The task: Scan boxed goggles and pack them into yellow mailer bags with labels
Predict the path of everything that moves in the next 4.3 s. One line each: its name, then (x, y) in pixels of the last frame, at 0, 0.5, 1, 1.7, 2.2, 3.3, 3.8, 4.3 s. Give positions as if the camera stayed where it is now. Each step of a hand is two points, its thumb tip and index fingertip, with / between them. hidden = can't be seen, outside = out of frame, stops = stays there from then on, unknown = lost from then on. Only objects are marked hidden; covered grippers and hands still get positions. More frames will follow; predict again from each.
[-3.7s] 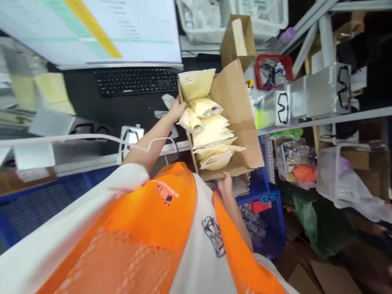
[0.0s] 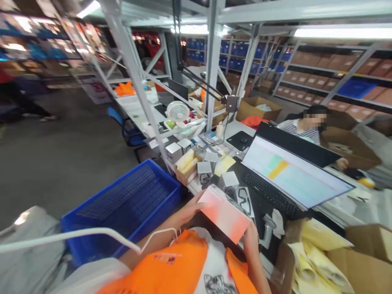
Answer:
large silver goggles box sleeve: (224, 213) (207, 203) (197, 198) (206, 183) (189, 172) (199, 197) (196, 189) (204, 189)
silver inner box tray: hidden hidden hidden hidden hidden (216, 220) (217, 210) hidden
left hand: (206, 205)/(208, 190) (195, 185)/(202, 183) (178, 189)/(197, 185) (192, 165)/(198, 164) (176, 162)/(179, 163) (192, 181)/(198, 179) (188, 177)/(195, 169) (201, 185)/(206, 174)
right hand: (245, 217)/(238, 218) (216, 220)/(212, 226) (210, 213)/(207, 225) (236, 195)/(237, 202) (204, 190)/(206, 167) (207, 230)/(224, 208) (208, 219)/(223, 202) unknown

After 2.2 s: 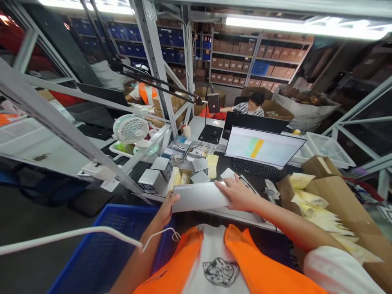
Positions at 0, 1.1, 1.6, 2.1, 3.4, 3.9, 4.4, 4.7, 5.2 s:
large silver goggles box sleeve: (200, 197) (220, 214) (213, 208) (219, 202) (217, 156) (199, 161) stops
silver inner box tray: hidden (252, 225) (245, 215) hidden (245, 200) (242, 200) (241, 203) stops
silver goggles box: (228, 174) (228, 174) (228, 174) (228, 174) (228, 174) (228, 174) (223, 194) (225, 186) (229, 173)
left hand: (179, 195)/(179, 192) (205, 203)/(203, 195) (201, 202)/(198, 188) (216, 201)/(212, 186) (210, 160)/(199, 146) (190, 161)/(188, 161) (226, 205)/(227, 187) (229, 189)/(225, 180) (237, 186)/(236, 180)
right hand: (227, 206)/(216, 181) (250, 240)/(248, 208) (242, 229)/(243, 203) unknown

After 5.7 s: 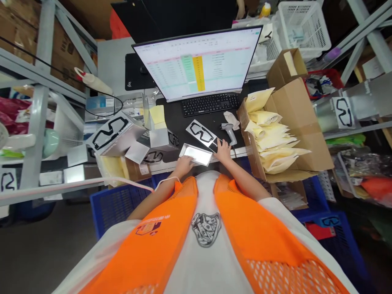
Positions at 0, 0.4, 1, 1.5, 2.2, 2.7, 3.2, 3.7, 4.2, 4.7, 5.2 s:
silver inner box tray: (196, 155) (197, 151) (201, 149) (202, 148) (195, 150) stops
slim silver goggles box sleeve: (201, 133) (211, 127) (227, 138) (230, 141) (187, 116) (183, 120) stops
silver inner box tray: (217, 146) (226, 143) (241, 160) (247, 163) (254, 149) (248, 151) (213, 147) (205, 157) (199, 155) (192, 152) (186, 160)
black goggles pouch: (216, 145) (226, 141) (243, 158) (248, 162) (256, 146) (250, 149) (213, 144) (205, 152) (231, 140) (222, 115) (209, 139)
clear plastic packet with label: hidden hidden hidden hidden hidden hidden hidden hidden hidden (192, 153) (185, 161)
left hand: (194, 163)/(194, 160) (197, 159)/(197, 158) (200, 152)/(196, 148) (204, 141)/(202, 143) (180, 114)/(169, 108) (192, 122)/(182, 115) (208, 143)/(202, 133) (198, 150)/(191, 144) unknown
right hand: (214, 153)/(218, 139) (222, 146)/(228, 134) (239, 164)/(246, 150) (243, 168)/(250, 154) (257, 160)/(263, 145) (249, 161)/(256, 148) (219, 159)/(216, 136) (203, 163)/(204, 149) (228, 143)/(235, 128) (216, 109)/(222, 101) (203, 124)/(201, 123)

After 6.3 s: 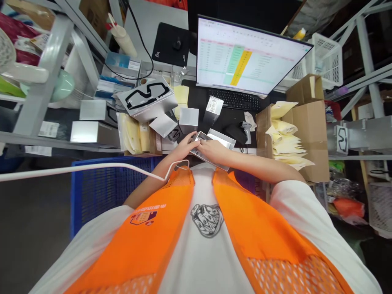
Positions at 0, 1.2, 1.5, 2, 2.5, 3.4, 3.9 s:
silver inner box tray: (208, 151) (201, 149) (197, 152) (201, 157) (202, 161) (186, 166) (190, 164)
clear plastic packet with label: (201, 148) (197, 149) (193, 151) (197, 156) (206, 165) (216, 139) (215, 139)
left hand: (199, 142)/(197, 132) (189, 145)/(186, 130) (186, 149)/(182, 136) (191, 152)/(189, 141) (195, 155)/(194, 143) (173, 162)/(168, 153) (179, 159)/(175, 150)
right hand: (202, 149)/(196, 145) (206, 155)/(196, 148) (201, 156)/(199, 153) (204, 160)/(201, 158) (214, 165)/(214, 166) (219, 143)/(218, 138) (215, 138)/(216, 138)

